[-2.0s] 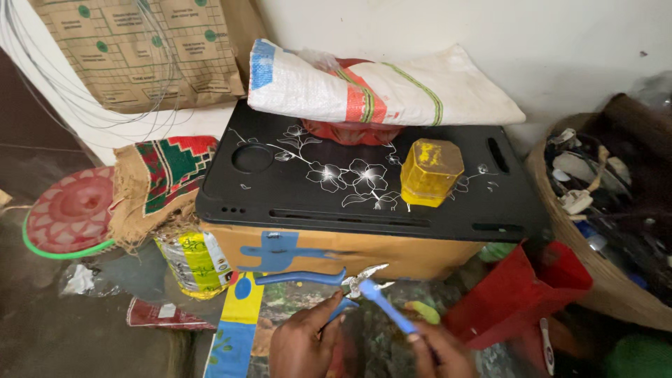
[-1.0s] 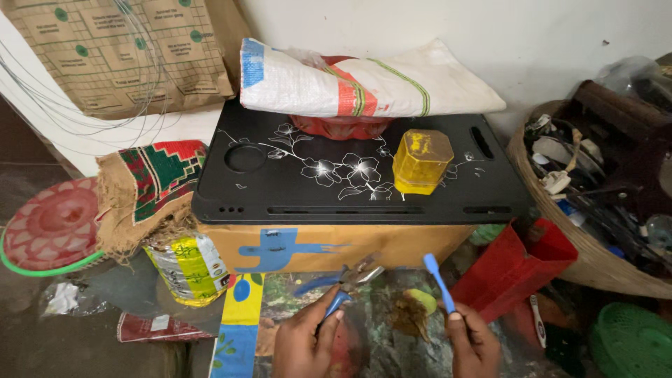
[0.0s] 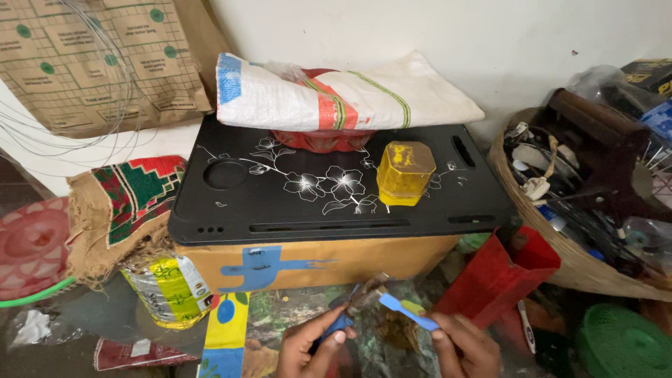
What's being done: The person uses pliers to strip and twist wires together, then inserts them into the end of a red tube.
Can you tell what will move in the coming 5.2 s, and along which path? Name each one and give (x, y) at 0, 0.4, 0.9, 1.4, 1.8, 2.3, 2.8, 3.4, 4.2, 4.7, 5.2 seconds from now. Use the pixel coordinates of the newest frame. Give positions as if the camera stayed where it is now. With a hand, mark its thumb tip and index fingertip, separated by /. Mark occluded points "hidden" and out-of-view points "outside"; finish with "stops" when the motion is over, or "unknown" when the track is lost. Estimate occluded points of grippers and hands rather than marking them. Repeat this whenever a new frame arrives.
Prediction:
blue-handled pliers: (351, 306) (346, 301) (344, 299) (349, 309) (345, 309) (348, 308) (344, 301) (339, 317) (329, 311) (322, 318) (311, 285)
blue toothbrush: (413, 316) (394, 311) (388, 311) (395, 321) (405, 333) (402, 319) (379, 335) (404, 330) (371, 359) (362, 351) (337, 341)
left hand: (339, 332)/(342, 306) (332, 329)/(340, 303) (330, 322)/(338, 304) (339, 333)/(345, 313) (337, 330)/(341, 308) (343, 338)/(344, 311) (342, 333)/(339, 310) (325, 331)/(332, 311) (326, 327)/(329, 307) (322, 326)/(322, 307) (300, 313)/(310, 293)
right hand: (440, 323)/(433, 311) (414, 329)/(400, 329) (412, 334)/(409, 325) (411, 340)/(408, 330) (424, 343)/(401, 354) (433, 327)/(431, 321) (418, 340)/(420, 330) (422, 350)/(413, 347) (395, 365)/(398, 352) (387, 364)/(382, 369) (364, 357)/(358, 351)

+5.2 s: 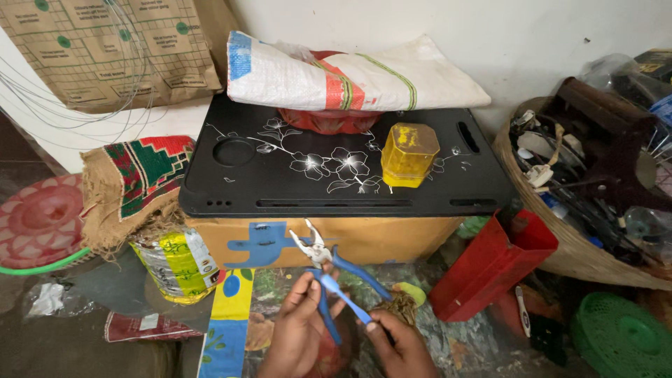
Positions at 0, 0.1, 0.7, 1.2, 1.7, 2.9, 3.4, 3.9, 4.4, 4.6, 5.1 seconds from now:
blue-handled pliers: (323, 261) (316, 259) (312, 267) (315, 270) (330, 277) (347, 291) (347, 294) (349, 307) (344, 311) (343, 303) (337, 290)
blue toothbrush: (351, 305) (348, 324) (354, 342) stops
stained brown rag: (398, 309) (398, 309) (398, 309) (400, 307) (364, 321) (371, 303) (367, 305) (362, 288) (364, 295) (379, 293) (369, 322)
left hand: (312, 287)/(322, 269) (307, 284)/(317, 266) (300, 289)/(313, 272) (305, 293)/(317, 274) (317, 292)/(324, 275) (342, 308)/(342, 296) (340, 308)/(342, 291) (355, 317)/(356, 298) (350, 315)/(344, 295) (347, 314)/(342, 296) (331, 306)/(328, 287)
right hand: (371, 333)/(366, 328) (373, 342)/(368, 334) (395, 317)/(395, 295) (403, 309)/(399, 299) (363, 323)/(360, 306) (380, 304)/(376, 284) (372, 326)/(369, 305) (375, 292)/(372, 268) (372, 291)/(366, 289) (404, 286)/(394, 269) (371, 319)/(365, 311)

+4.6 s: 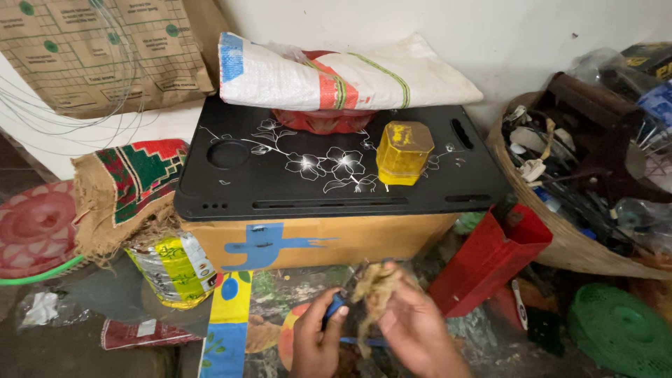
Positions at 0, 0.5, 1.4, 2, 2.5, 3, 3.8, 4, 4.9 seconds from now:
blue-handled pliers: (339, 299) (333, 287) (332, 300) (330, 306) (339, 294) (346, 288) (356, 277) (361, 274) (331, 264)
stained brown rag: (375, 288) (366, 317) (383, 299) (357, 298) (366, 295) (388, 287) (394, 265) (404, 271) (428, 287)
left hand: (344, 311)/(338, 293) (327, 303)/(324, 284) (335, 316)/(329, 296) (331, 314)/(332, 292) (335, 303)/(339, 283) (344, 299)/(346, 277) (354, 287)/(355, 267) (359, 284)/(360, 263) (311, 294)/(324, 267)
right hand: (399, 281)/(389, 264) (368, 314)/(362, 307) (382, 309)/(390, 292) (363, 306)/(360, 290) (370, 297)/(371, 278) (386, 284)/(382, 269) (400, 271)/(399, 250) (420, 272)/(425, 249) (447, 273)/(436, 260)

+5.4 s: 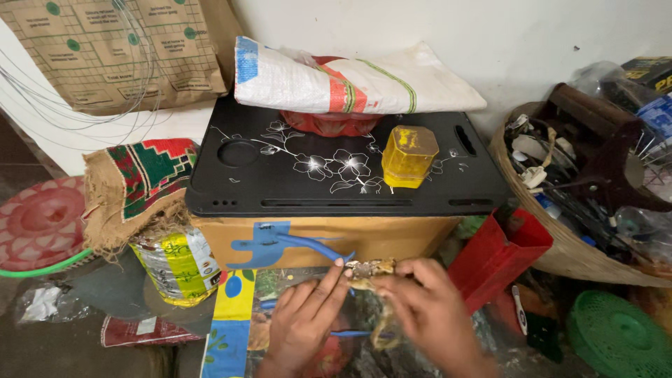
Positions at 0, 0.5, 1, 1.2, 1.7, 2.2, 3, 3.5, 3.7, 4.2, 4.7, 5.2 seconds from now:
blue-handled pliers: (344, 266) (344, 278) (328, 264) (347, 278) (344, 281) (363, 276) (354, 274) (356, 274) (360, 275) (363, 280) (347, 263) (343, 271)
stained brown rag: (377, 286) (357, 312) (387, 295) (368, 261) (387, 274) (370, 287) (372, 256) (420, 236) (415, 249) (395, 273) (363, 276) (443, 256)
left hand: (330, 303)/(343, 274) (338, 295)/(335, 274) (317, 280)/(333, 258) (330, 289)/(349, 276) (326, 294)/(350, 278) (366, 291)/(367, 273) (354, 286)/(356, 268) (355, 290)/(352, 271) (361, 291)/(358, 272) (363, 295)/(360, 275) (346, 300)/(354, 275) (339, 288)/(336, 268)
right hand: (386, 291)/(380, 276) (373, 273)/(374, 260) (415, 266)/(408, 258) (381, 269)/(377, 257) (391, 265)/(385, 253) (384, 279)/(385, 262) (360, 284)/(372, 256) (451, 243)/(456, 233) (420, 251)/(427, 225) (389, 271)/(395, 253) (369, 299)/(367, 269) (439, 258)/(434, 237)

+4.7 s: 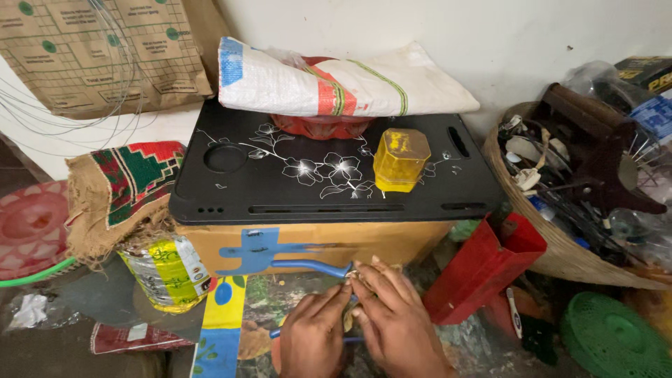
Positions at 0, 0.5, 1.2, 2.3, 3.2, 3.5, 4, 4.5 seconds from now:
blue-handled pliers: (338, 273) (334, 281) (337, 281) (323, 278) (330, 281) (326, 281) (328, 286) (318, 283)
stained brown rag: (354, 288) (437, 264) (358, 296) (327, 314) (352, 295) (355, 300) (369, 298) (376, 354)
left hand: (337, 311)/(345, 285) (330, 299)/(327, 278) (329, 296)/(327, 285) (314, 292)/(317, 282) (320, 293)/(322, 286) (317, 293)/(318, 287) (319, 298)/(320, 292) (308, 294)/(308, 286)
right hand: (360, 312)/(358, 280) (433, 265)/(427, 244) (372, 287)/(369, 271) (325, 331)/(323, 301) (345, 324)/(343, 292) (354, 318)/(348, 300) (366, 305)/(369, 291) (389, 371)/(372, 364)

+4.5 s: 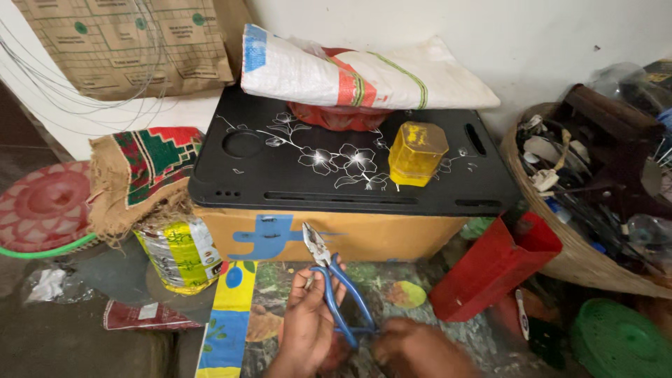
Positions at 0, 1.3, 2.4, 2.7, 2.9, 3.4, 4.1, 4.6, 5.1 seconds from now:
blue-handled pliers: (328, 268) (356, 285) (348, 285) (349, 287) (355, 293) (365, 297) (356, 283) (350, 296) (362, 288)
stained brown rag: (382, 339) (366, 268) (387, 273) (379, 263) (372, 258) (400, 250) (361, 271) (368, 250) (435, 258)
left hand: (317, 277)/(318, 270) (351, 292)/(353, 283) (334, 279)/(345, 270) (350, 295)/(361, 282) (360, 309)/(361, 292) (366, 315)/(370, 296) (347, 291)/(358, 284) (340, 280)/(361, 284) (355, 288)/(364, 286)
right hand: (394, 356)/(377, 348) (367, 284)/(366, 277) (404, 260)/(400, 243) (379, 266)/(377, 249) (375, 266)/(368, 250) (399, 249)/(391, 236) (363, 285)/(357, 270) (360, 281)/(354, 268) (444, 255)/(439, 240)

